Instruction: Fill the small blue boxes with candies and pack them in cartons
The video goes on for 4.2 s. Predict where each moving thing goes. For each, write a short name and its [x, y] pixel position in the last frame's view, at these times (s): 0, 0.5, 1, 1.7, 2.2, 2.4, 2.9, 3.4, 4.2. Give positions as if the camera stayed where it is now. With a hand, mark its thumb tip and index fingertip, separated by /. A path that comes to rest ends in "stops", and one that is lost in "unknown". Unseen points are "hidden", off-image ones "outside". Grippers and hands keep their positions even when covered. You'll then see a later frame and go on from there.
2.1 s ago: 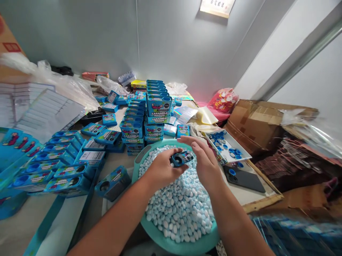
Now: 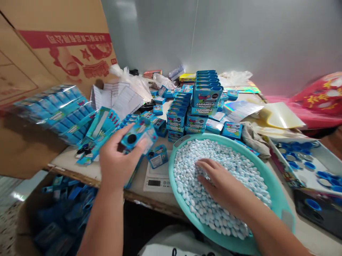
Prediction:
small blue candy box: [139, 137] [117, 151] [102, 161] stops
small blue candy box: [157, 156] [157, 156] [157, 156] [229, 141] [228, 143] [234, 143] [207, 124] [157, 148] [159, 153]
right hand: [200, 173]/[195, 164] [203, 173]/[198, 174] [194, 154]/[193, 152] [233, 140]/[247, 133] [228, 146]/[247, 130] [241, 140]/[258, 130] [230, 139]/[222, 134] [200, 172]/[197, 163] [205, 169]/[202, 175]

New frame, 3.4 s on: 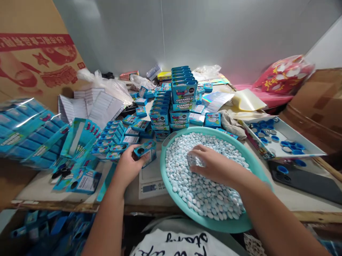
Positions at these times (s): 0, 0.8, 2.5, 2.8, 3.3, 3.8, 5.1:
small blue candy box: [145, 152] [148, 158] [215, 133] [146, 140] [148, 160] stops
left hand: [151, 153]/[145, 147] [135, 152]/[134, 144] [199, 125]/[204, 127] [158, 145]/[148, 135] [142, 159]/[135, 143] [122, 153]/[124, 146] [85, 187]/[87, 179]
right hand: [192, 167]/[187, 158] [196, 163]/[194, 169] [229, 126]/[226, 122] [194, 147]/[191, 142] [195, 163]/[193, 168] [193, 161]/[192, 165] [135, 155]/[132, 160]

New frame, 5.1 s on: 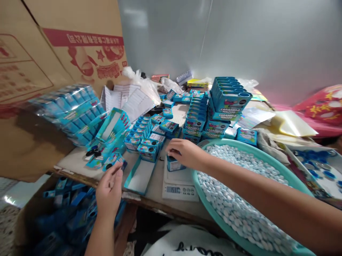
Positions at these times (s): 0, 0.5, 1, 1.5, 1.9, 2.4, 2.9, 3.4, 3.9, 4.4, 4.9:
small blue candy box: [115, 163] [115, 163] [115, 163] [115, 163] [115, 163] [115, 163] [115, 163] [115, 164] [170, 152] [183, 156] [183, 156]
small blue candy box: [175, 163] [175, 163] [175, 163] [176, 161] [139, 170] [146, 157] [148, 160] [148, 153] stops
small blue candy box: [169, 126] [169, 126] [169, 126] [169, 126] [169, 126] [169, 126] [169, 126] [169, 126] [169, 126] [168, 123] [192, 128]
left hand: [122, 170]/[121, 164] [120, 174]/[116, 169] [121, 171]/[121, 169] [174, 165]/[175, 157] [146, 164]/[133, 170] [149, 157]/[139, 154] [153, 160]/[147, 152] [119, 167]/[109, 165] [170, 160]/[158, 150] [178, 127]/[174, 119] unknown
right hand: [170, 152]/[167, 157] [185, 150]/[174, 151] [244, 172]/[238, 170] [233, 167]/[228, 167] [238, 168]/[228, 170] [235, 172]/[225, 174] [229, 176]/[221, 178] [231, 175]/[223, 177] [223, 198]/[214, 169] [228, 198]/[219, 173] [229, 199]/[221, 170]

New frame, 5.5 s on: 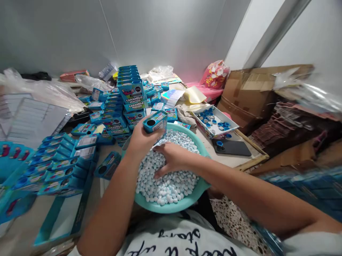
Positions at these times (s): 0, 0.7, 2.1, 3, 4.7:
small blue candy box: [156, 122] [163, 136] [163, 141] [160, 139] [169, 137]
handful of blue and white candies: hidden [170, 149] [158, 131] hidden hidden
left hand: [163, 131]/[157, 118] [161, 139]/[163, 126] [165, 143]/[168, 135] [164, 142]/[165, 136] [164, 150]/[165, 132]
right hand: [156, 179]/[151, 152] [160, 153]/[159, 150] [158, 111]/[155, 121] [152, 123]/[144, 117] [163, 169]/[164, 156]

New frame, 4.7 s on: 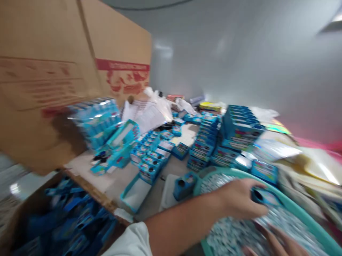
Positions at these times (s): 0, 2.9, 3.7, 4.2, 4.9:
small blue candy box: [266, 198] [264, 201] [263, 196] [262, 193] [266, 208]
left hand: [270, 216]/[271, 192] [275, 220]/[284, 211] [275, 213]/[280, 201] [272, 208]/[276, 196] [258, 199]/[252, 171]
right hand: [240, 232]/[244, 215] [275, 189]/[268, 185] [277, 192]/[274, 202] [271, 192]/[269, 192] [269, 190]/[280, 178]

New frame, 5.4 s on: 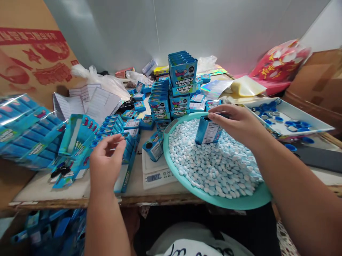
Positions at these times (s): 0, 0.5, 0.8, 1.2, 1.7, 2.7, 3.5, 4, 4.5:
small blue candy box: [209, 130] [207, 125] [205, 123] [203, 123] [204, 122] [204, 121] [204, 122] [203, 124] [205, 125]
left hand: [124, 140]/[121, 136] [201, 170]/[202, 165] [203, 159]/[203, 162] [192, 150]/[194, 150] [151, 147]/[150, 146] [152, 143]/[150, 139] [153, 146]/[151, 149] [194, 166]/[194, 161] [197, 166]/[194, 164]
right hand: [208, 115]/[208, 115] [205, 119]/[207, 113] [201, 127]/[199, 129] [199, 132]/[197, 135] [199, 134]/[199, 136] [200, 134]/[199, 134] [202, 130]/[201, 134] [200, 133]/[200, 135] [200, 137]/[198, 136]

